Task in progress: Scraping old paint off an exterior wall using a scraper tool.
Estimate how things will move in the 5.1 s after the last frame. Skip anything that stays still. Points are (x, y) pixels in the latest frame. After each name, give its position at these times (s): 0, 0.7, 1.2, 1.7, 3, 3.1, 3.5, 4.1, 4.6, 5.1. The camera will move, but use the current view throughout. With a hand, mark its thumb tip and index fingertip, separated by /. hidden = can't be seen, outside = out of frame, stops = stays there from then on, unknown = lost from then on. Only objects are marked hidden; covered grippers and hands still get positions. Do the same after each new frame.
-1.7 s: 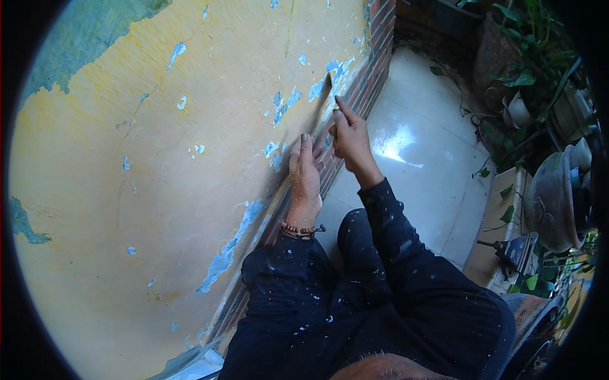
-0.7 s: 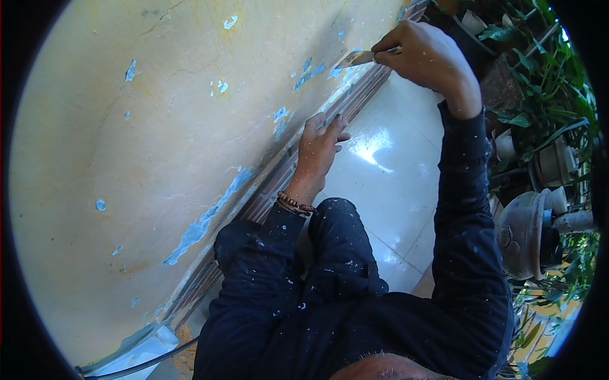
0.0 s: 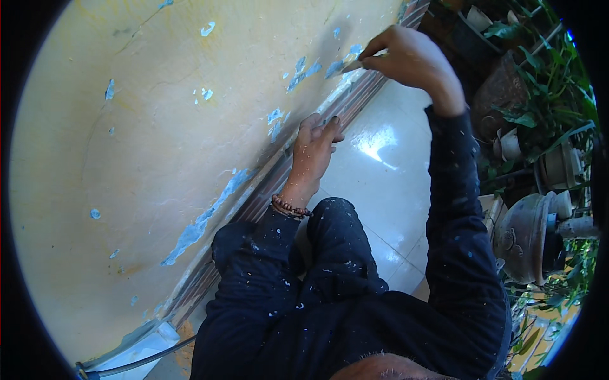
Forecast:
metal paint scraper with black and yellow handle: (364, 63) (362, 57) (369, 74) (321, 100) (320, 111) (319, 91) (326, 92) (349, 63) (340, 58) (322, 84)
left hand: (335, 117)/(320, 117) (336, 118)/(321, 116) (325, 113)/(318, 111) (318, 108)/(332, 106) (319, 107)/(331, 110) (314, 100)/(330, 102) (305, 96)/(315, 97) (303, 91)/(307, 101) (293, 96)/(301, 101) (292, 94)/(304, 100)
right hand: (367, 59)/(366, 52) (368, 51)/(371, 42) (372, 75)/(371, 68) (323, 133)/(324, 107) (328, 135)/(328, 109) (327, 123)/(330, 97) (331, 123)/(332, 96) (348, 89)/(352, 67) (340, 95)/(341, 69) (330, 108)/(331, 79)

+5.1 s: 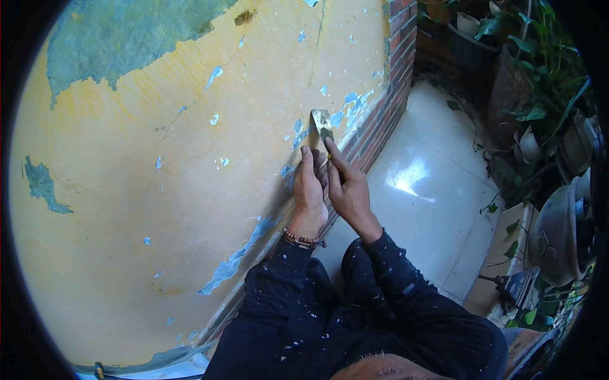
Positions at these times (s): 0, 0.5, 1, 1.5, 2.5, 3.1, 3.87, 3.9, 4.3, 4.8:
metal paint scraper with black and yellow handle: (326, 136) (323, 102) (325, 85) (387, 9) (354, 124) (370, 170) (339, 142) (339, 144) (322, 166) (318, 170)
right hand: (336, 156)/(333, 131) (335, 125)/(330, 97) (336, 108)/(331, 79) (406, 8)/outside (359, 115)/(365, 112) (383, 154)/(375, 143) (349, 108)/(357, 127) (354, 109)/(361, 129) (351, 128)/(355, 146) (343, 136)/(345, 152)

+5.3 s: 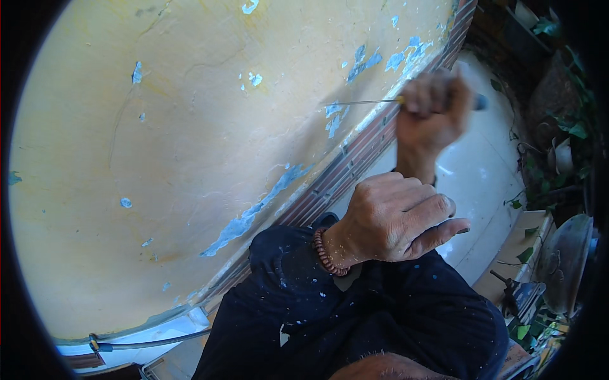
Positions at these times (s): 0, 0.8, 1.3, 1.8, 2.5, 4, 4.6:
metal paint scraper with black and yellow handle: (401, 100) (408, 102) (356, 132) (357, 136) (337, 164) (320, 186) (308, 186)
left hand: (458, 221)/(441, 208) (457, 219)/(443, 209) (456, 221)/(439, 207) (471, 256)/(449, 237) (470, 295)/(465, 263) (474, 291)/(464, 266) (473, 290)/(464, 263)
right hand: (445, 64)/(440, 93) (453, 64)/(456, 95) (370, 109)/(379, 125) (356, 133)/(371, 142) (339, 160)/(351, 166) (323, 211)/(337, 211) (334, 221)/(344, 215)

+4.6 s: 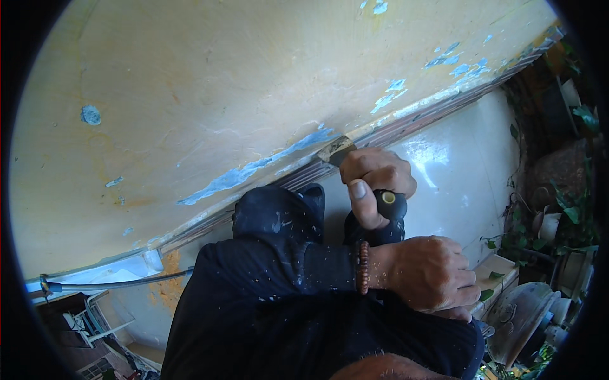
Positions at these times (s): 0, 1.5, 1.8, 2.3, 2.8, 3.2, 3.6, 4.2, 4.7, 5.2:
metal paint scraper with black and yellow handle: (352, 162) (361, 164) (357, 176) (356, 179) (372, 145) (358, 182) (337, 192) (327, 157) (321, 156) (324, 149)
left hand: (461, 323)/(461, 294) (460, 333)/(461, 300) (470, 318)/(462, 282) (167, 196)/(106, 187) (189, 160)/(116, 142) (198, 161)/(123, 144) (205, 173)/(141, 153) (316, 178)/(337, 162) (311, 166)/(335, 155) (313, 156)/(330, 150)
right hand: (370, 215)/(382, 211) (389, 186)/(392, 193) (360, 181)/(368, 195) (328, 197)/(352, 189) (370, 128)/(370, 145) (355, 190)/(364, 184) (337, 210)/(347, 173) (322, 188)/(330, 156) (312, 187)/(322, 155) (311, 181)/(325, 149)

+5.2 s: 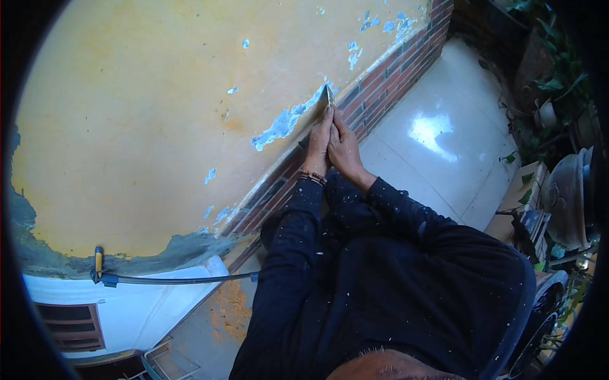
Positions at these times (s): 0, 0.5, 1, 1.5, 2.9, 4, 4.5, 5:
metal paint scraper with black and yellow handle: (332, 107) (330, 108) (329, 111) (344, 97) (347, 101) (334, 105) (355, 119) (345, 63)
left hand: (327, 112)/(337, 114) (325, 105)/(338, 114) (326, 105)/(338, 114) (340, 99)/(348, 107) (342, 99)/(351, 107) (330, 106)/(345, 105) (339, 121)/(360, 120) (325, 149)/(341, 149)
right hand: (331, 126)/(332, 106) (328, 121)/(330, 102) (328, 124)/(332, 105) (341, 113)/(340, 98) (347, 116)/(345, 101) (336, 125)/(336, 105) (366, 131)/(357, 115) (349, 62)/(345, 62)

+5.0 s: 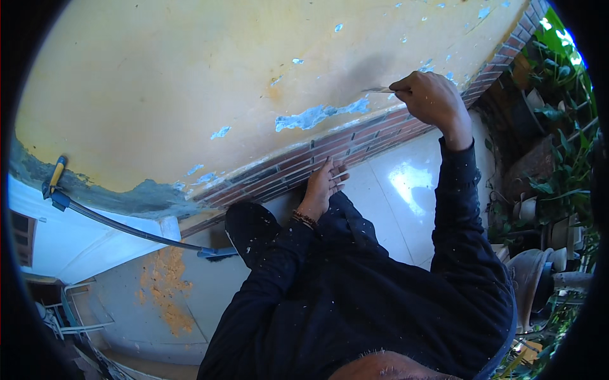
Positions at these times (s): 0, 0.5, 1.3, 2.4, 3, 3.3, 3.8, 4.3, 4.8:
metal paint scraper with black and yellow handle: (394, 90) (355, 112) (345, 113) (338, 115) (357, 124) (355, 123) (342, 145) (317, 146) (310, 130)
left hand: (330, 156)/(343, 162) (325, 150)/(336, 154) (319, 154)/(325, 155) (318, 152)/(333, 155) (324, 164)/(332, 165) (325, 163)/(334, 165) (314, 146)/(341, 146) (313, 151)/(329, 150) (304, 127)/(322, 128)
right hand: (398, 91)/(393, 90) (354, 115)/(355, 113) (345, 102)/(348, 103) (344, 91)/(354, 111) (366, 110)/(367, 131) (377, 122)/(377, 141) (366, 140)/(367, 159) (319, 150)/(328, 151) (319, 141)/(326, 125)

